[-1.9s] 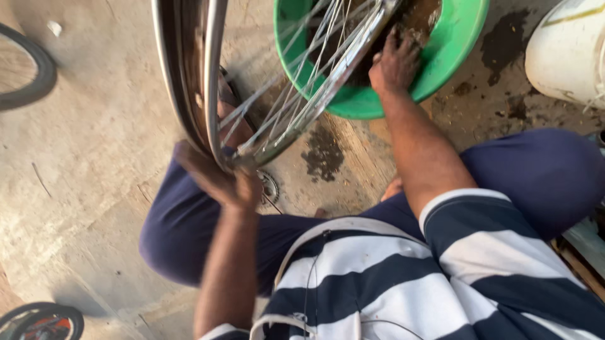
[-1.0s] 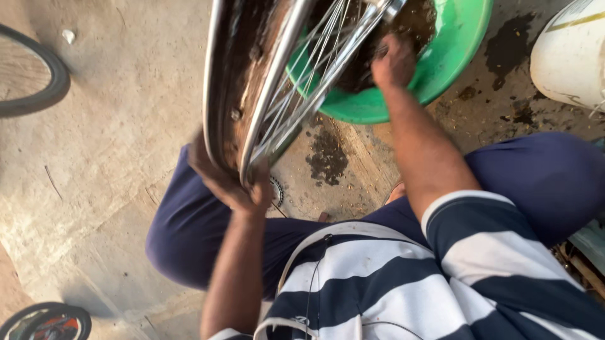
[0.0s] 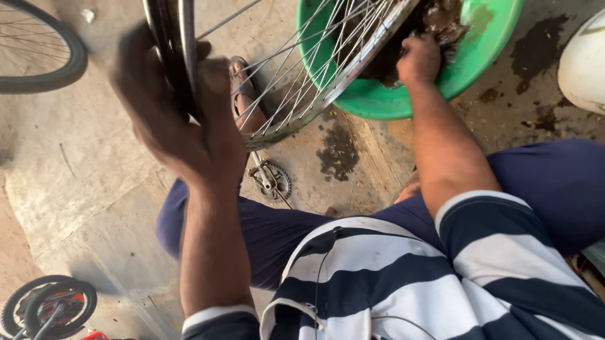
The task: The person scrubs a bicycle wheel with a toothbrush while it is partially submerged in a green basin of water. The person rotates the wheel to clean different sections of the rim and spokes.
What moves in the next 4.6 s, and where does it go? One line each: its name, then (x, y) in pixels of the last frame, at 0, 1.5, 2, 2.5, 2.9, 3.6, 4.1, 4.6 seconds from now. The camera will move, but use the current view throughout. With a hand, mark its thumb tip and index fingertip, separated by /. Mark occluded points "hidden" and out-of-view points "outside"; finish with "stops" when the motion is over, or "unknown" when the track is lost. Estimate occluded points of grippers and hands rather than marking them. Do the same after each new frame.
spoked metal bicycle wheel: (279, 52) outside outside (324, 65) (335, 57) outside outside outside
green plastic basin: (408, 33) (408, 33) (408, 33) (407, 15) (421, 15) (428, 18) stops
small dark scrubbing pad: (406, 49) (389, 84) (389, 84) (389, 84) (389, 84) outside (431, 21) outside
right hand: (407, 48)/(406, 37) (443, 20)/(414, 25) (332, 87)/(346, 58) (351, 99)/(368, 74) (407, 96)/(400, 75) (443, 15)/(459, 2) (409, 43)/(428, 29) outside

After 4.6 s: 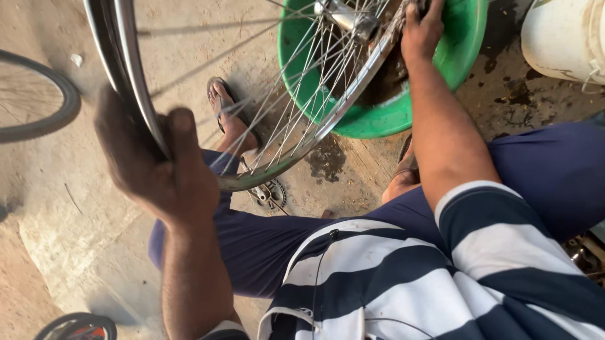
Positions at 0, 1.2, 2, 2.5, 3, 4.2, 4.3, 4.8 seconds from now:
spoked metal bicycle wheel: (255, 71) (265, 65) (286, 45) (279, 79) (252, 84) (247, 84) (238, 89) (217, 92)
small dark scrubbing pad: (420, 8) (392, 34) (403, 33) (366, 69) (383, 40) (363, 58) (361, 60) (363, 25)
left hand: (182, 106)/(120, 85) (225, 154)/(212, 146) (209, 149)/(199, 148) (227, 114)/(160, 88) (232, 172)/(181, 154) (150, 82)/(106, 57) (133, 71)/(102, 61) (102, 71)/(74, 55)
right hand: (413, 10)/outside (384, 37)/(404, 28) (391, 29)/(406, 16) (372, 52)/(374, 48) (386, 35)/(393, 24) (393, 72)/(389, 65) (394, 32)/(393, 17) (397, 13)/outside

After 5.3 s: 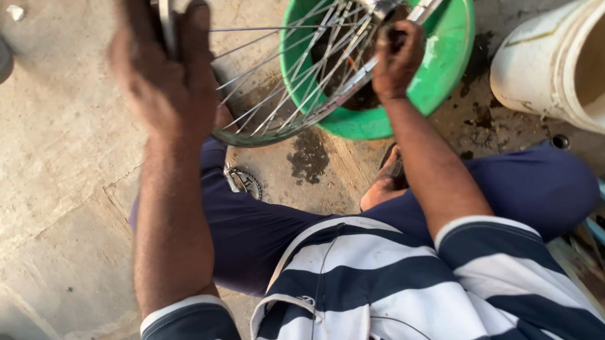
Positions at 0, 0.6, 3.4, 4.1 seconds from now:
spoked metal bicycle wheel: (293, 52) (281, 69) (287, 96) (310, 47)
small dark scrubbing pad: (394, 38) hidden hidden (349, 90)
left hand: (192, 23)/outside (195, 101)/(157, 50) (237, 85)/(233, 96) (224, 117)/(168, 54)
right hand: (386, 36)/(396, 32) (387, 92)/(393, 61) (336, 88)/(332, 81) (347, 96)/(344, 83)

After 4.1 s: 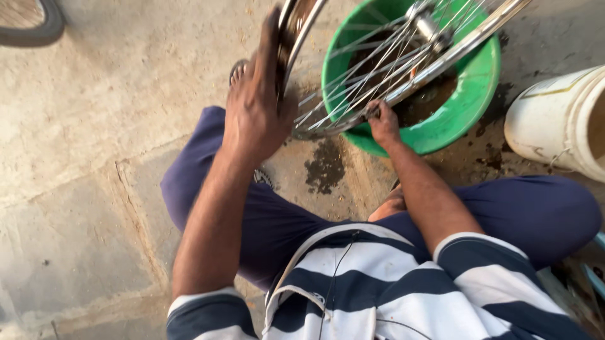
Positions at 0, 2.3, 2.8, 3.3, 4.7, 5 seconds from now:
spoked metal bicycle wheel: (383, 52) hidden hidden (349, 79) hidden (362, 77)
small dark scrubbing pad: (372, 112) (389, 110) (388, 80) hidden hidden (356, 107)
right hand: (369, 117)/(369, 104) (389, 125)/(403, 99) (397, 90)/(390, 84) (374, 95)/(373, 93) (395, 87)/(388, 87) (363, 112)/(357, 109)

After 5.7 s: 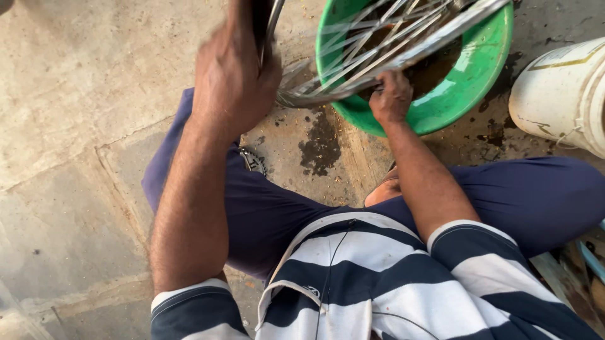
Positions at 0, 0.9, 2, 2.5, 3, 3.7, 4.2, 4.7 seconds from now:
spoked metal bicycle wheel: (373, 38) (357, 58) (379, 44) (371, 56) (364, 67) (381, 48) hidden hidden
small dark scrubbing pad: (380, 85) hidden hidden (417, 57) hidden hidden (416, 64) (354, 96)
left hand: (270, 47)/outside (286, 29)/(281, 33) (260, 41)/outside unknown
right hand: (384, 90)/(383, 77) (370, 73)/(362, 66) (394, 105)/(400, 86) (416, 55)/(408, 54) (352, 98)/(347, 95) (396, 89)/(407, 73) (409, 64)/(405, 56) (362, 94)/(353, 87)

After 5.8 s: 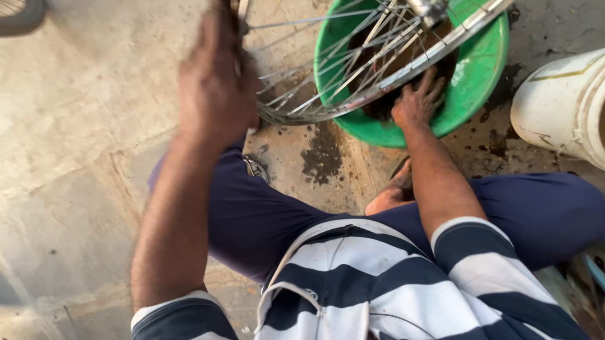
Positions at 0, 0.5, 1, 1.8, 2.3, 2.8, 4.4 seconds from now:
spoked metal bicycle wheel: (350, 47) (335, 78) (350, 77) (361, 59) (352, 67) (343, 74) hidden
small dark scrubbing pad: hidden (412, 56) (403, 82) (410, 65) (415, 52) (387, 93) (370, 99)
left hand: (241, 52)/outside (270, 60)/(270, 74) (277, 53)/(276, 53) (278, 42)/(270, 38) unknown
right hand: (398, 109)/(403, 90) (417, 62)/(398, 55) (393, 82)/(397, 72) (397, 114)/(395, 97) (417, 74)/(401, 65) (384, 89)/(381, 79) (375, 91)/(370, 89)

